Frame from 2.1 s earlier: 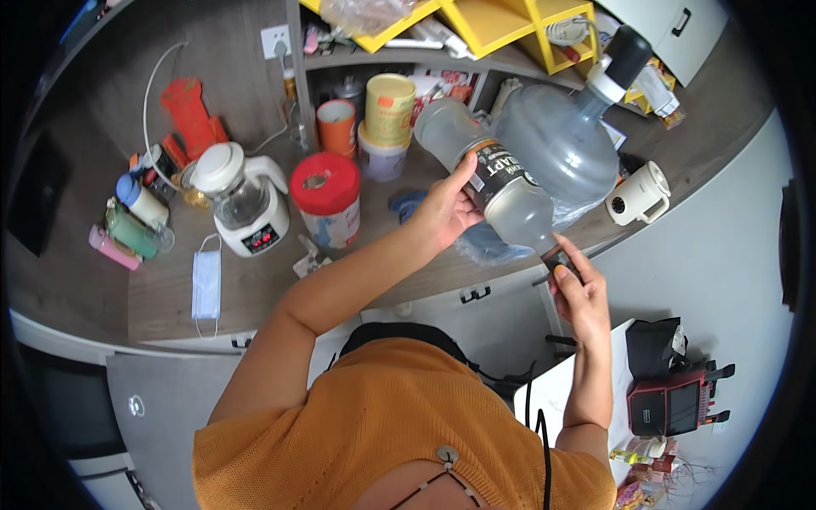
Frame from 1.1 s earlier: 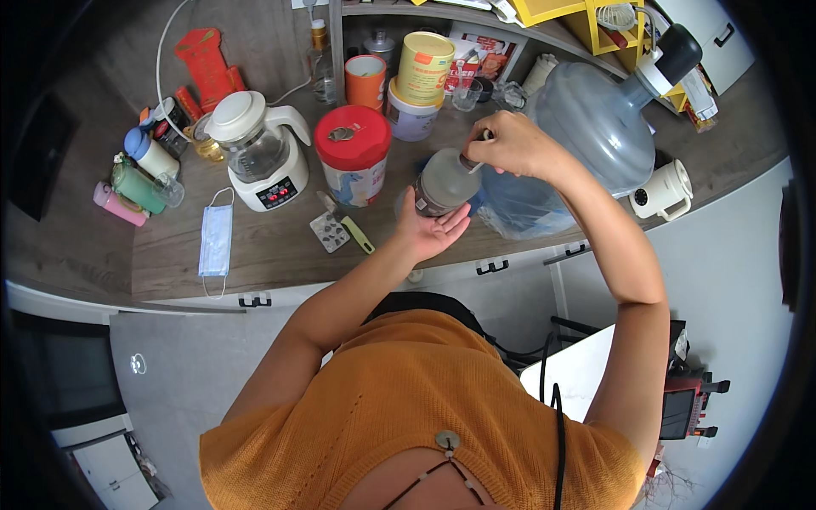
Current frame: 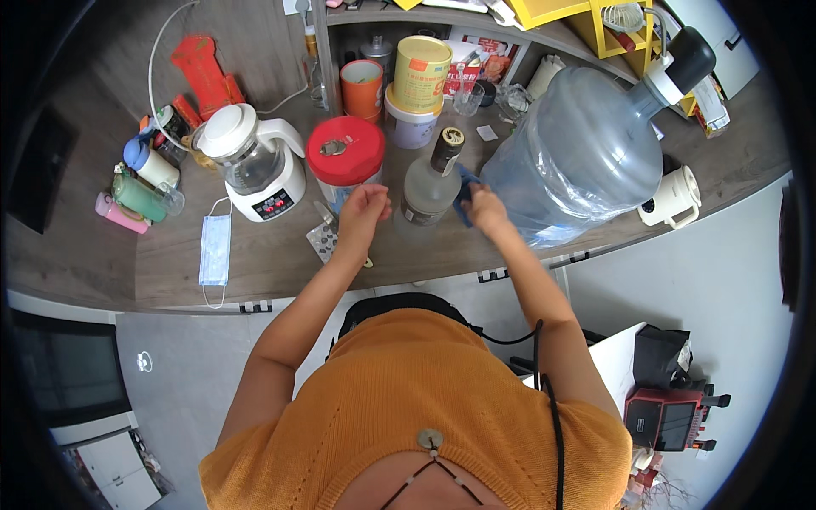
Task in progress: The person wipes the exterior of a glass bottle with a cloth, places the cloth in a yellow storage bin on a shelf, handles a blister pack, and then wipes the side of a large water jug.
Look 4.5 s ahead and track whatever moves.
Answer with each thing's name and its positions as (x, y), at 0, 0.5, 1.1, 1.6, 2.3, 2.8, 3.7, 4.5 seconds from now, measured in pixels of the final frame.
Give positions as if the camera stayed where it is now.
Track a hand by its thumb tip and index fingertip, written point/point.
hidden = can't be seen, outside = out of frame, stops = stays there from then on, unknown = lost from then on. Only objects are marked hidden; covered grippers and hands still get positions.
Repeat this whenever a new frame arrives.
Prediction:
frosted glass bottle with black label: (431, 185) (431, 185) (431, 185) (420, 197) (424, 187) (431, 183) (429, 186) (432, 192)
blue cloth: (465, 194) (487, 192) (469, 163) (440, 161) (444, 168) (472, 174) (451, 207) (447, 206)
left hand: (381, 192)/(385, 189) (370, 201)/(373, 197) (407, 173)/(411, 161) (402, 180)/(405, 168) (408, 190)/(409, 169) (412, 188)/(409, 167) (413, 192)/(407, 164) (446, 156)/(446, 127)
right hand: (465, 203)/(472, 190) (515, 179)/(504, 173) (504, 130)/(475, 124) (422, 164)/(458, 115) (467, 155)/(455, 131) (482, 138)/(462, 132) (442, 203)/(460, 155) (427, 204)/(462, 156)

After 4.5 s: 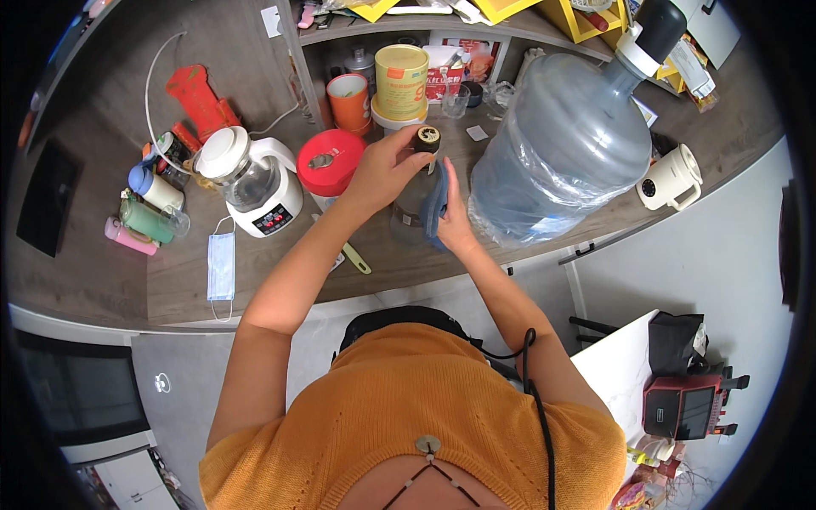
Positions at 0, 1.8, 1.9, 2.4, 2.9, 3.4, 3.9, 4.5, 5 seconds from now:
frosted glass bottle with black label: (417, 194) (423, 186) (423, 186) (422, 174) (424, 187) (424, 178) (422, 174) (426, 175) (426, 186)
blue cloth: (437, 207) (434, 226) (434, 226) (432, 218) (435, 229) (429, 194) (425, 200) (426, 197) (422, 225)
left hand: (427, 157)/(425, 130) (442, 152)/(413, 133) (442, 152)/(412, 134) (441, 155)/(411, 134) (444, 155)/(413, 134) (443, 159)/(416, 139) (434, 150)/(443, 123) (450, 153)/(425, 136) (447, 152)/(422, 131)
right hand: (418, 206)/(447, 157) (428, 229)/(438, 197) (429, 229)/(441, 196) (416, 184)/(424, 143) (443, 202)/(433, 201) (406, 193)/(445, 145) (413, 187)/(433, 139) (408, 198)/(447, 156) (415, 215)/(446, 172)

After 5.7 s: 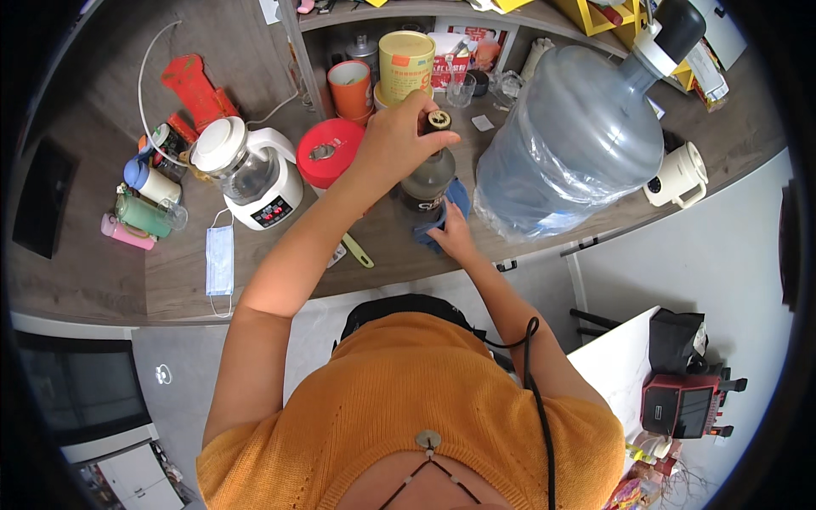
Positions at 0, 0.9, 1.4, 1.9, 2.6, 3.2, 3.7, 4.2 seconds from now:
blue cloth: (440, 217) (440, 201) (429, 215) (425, 223) (439, 213) (459, 195) (453, 209) (436, 210)
left hand: (453, 142)/(428, 118) (446, 146)/(463, 116) (451, 149)/(440, 122) (456, 140)/(422, 111) (433, 144)/(446, 118) (450, 151)/(445, 122) (454, 150)/(437, 122) (462, 149)/(434, 125)
right hand: (425, 229)/(445, 188) (426, 176)/(425, 145) (407, 222)/(450, 181) (412, 201)/(452, 155) (422, 230)/(442, 192) (509, 162)/(460, 153) (486, 183)/(467, 160) (427, 195)/(473, 147)

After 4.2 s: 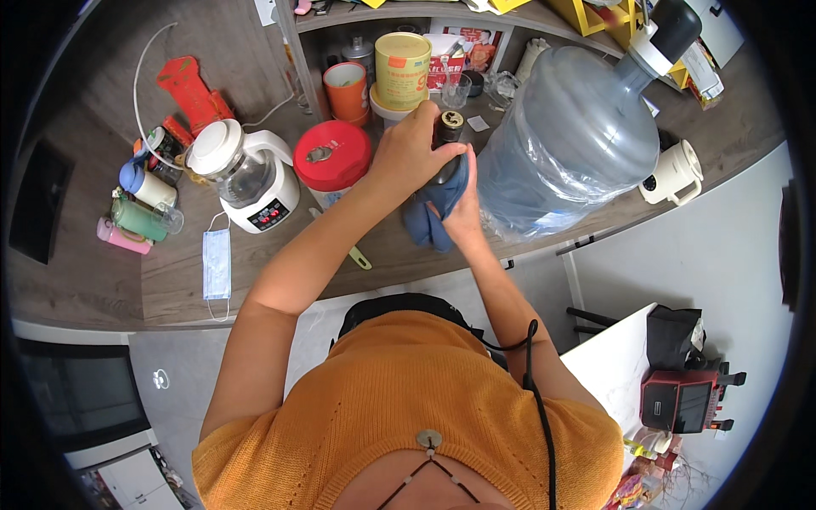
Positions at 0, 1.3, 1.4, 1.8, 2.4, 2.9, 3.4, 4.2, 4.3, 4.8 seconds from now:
frosted glass bottle with black label: (440, 172) (420, 174) (426, 176) (417, 176) (421, 171) (416, 172) (425, 167) (405, 166) stops
blue cloth: (433, 210) (427, 220) (432, 217) (434, 218) (398, 209) (416, 224) (418, 224) (443, 209) (442, 216) (440, 221)
left hand: (460, 150)/(431, 126) (436, 149)/(434, 117) (442, 153)/(429, 122) (439, 148)/(414, 119) (433, 148)/(422, 122) (435, 144)/(408, 123) (437, 138)/(430, 115) (411, 137)/(405, 110) (412, 136)/(404, 109) (340, 205)/(343, 194)
right hand: (425, 196)/(470, 147) (407, 211)/(435, 174) (402, 210)/(438, 176) (412, 225)/(428, 196) (398, 190)/(452, 154) (415, 218)/(428, 188) (424, 212)/(430, 188) (463, 186)/(460, 177) (471, 195)/(467, 183) (459, 211)/(458, 188)

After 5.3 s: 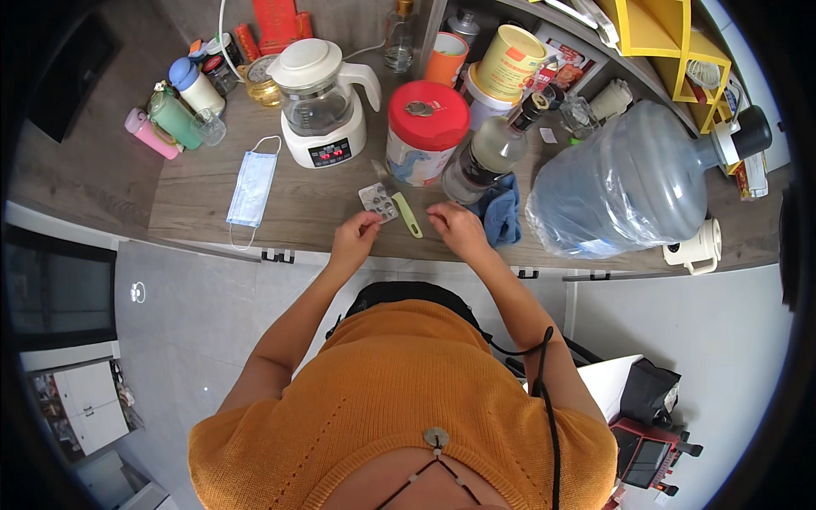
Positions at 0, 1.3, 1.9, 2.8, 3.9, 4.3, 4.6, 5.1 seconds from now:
blue cloth: (500, 210) (500, 212) (550, 207) (631, 84) (630, 19) (638, 20) (629, 18) (608, 5)
small knife with green handle: (402, 207) (543, 253) (576, 245) (700, 144) (630, 25) (629, 17) (635, 27) (653, 40)
left hand: (375, 226)/(379, 220) (465, 236)/(473, 216) (531, 221)/(550, 182) (529, 91)/(535, 61) outside outside stops
right hand: (433, 220)/(434, 212) (543, 266)/(549, 255) (567, 256)/(570, 245) (693, 173)/(689, 139) (628, 32)/(623, 23) (625, 30)/(618, 21) (634, 42)/(629, 42) (624, 26)/(620, 25)

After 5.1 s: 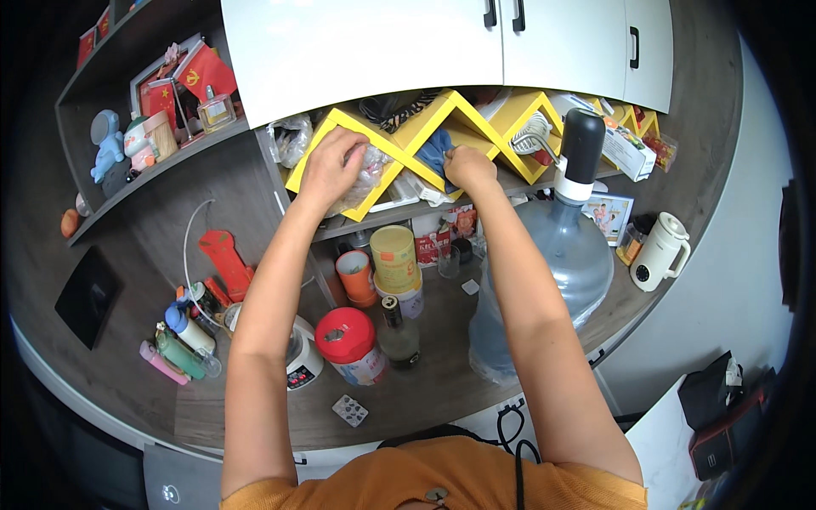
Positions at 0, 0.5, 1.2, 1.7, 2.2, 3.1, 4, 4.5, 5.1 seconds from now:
blue cloth: (435, 153) (449, 158) (452, 161) (447, 152) (443, 151) (431, 149) (422, 151) (435, 150) (432, 154)
small knife with green handle: (465, 163) (484, 161) (482, 181) (463, 174) (485, 151) hidden (433, 154) (465, 150) (443, 144)
left hand: (361, 150)/(363, 142) (360, 149)/(361, 143) (363, 148)/(362, 142) (364, 147)/(362, 142) (363, 148)/(361, 141) (345, 138)/(346, 135) (350, 139)/(350, 133) (350, 139)/(349, 134) (355, 147)/(354, 142)
right hand: (452, 163)/(453, 162) (497, 176)/(496, 171) (501, 194)/(498, 186) (471, 187)/(473, 186) (498, 158)/(503, 154) (455, 141)/(455, 142) (435, 163)/(437, 155) (472, 155)/(477, 156) (452, 146)/(451, 144)

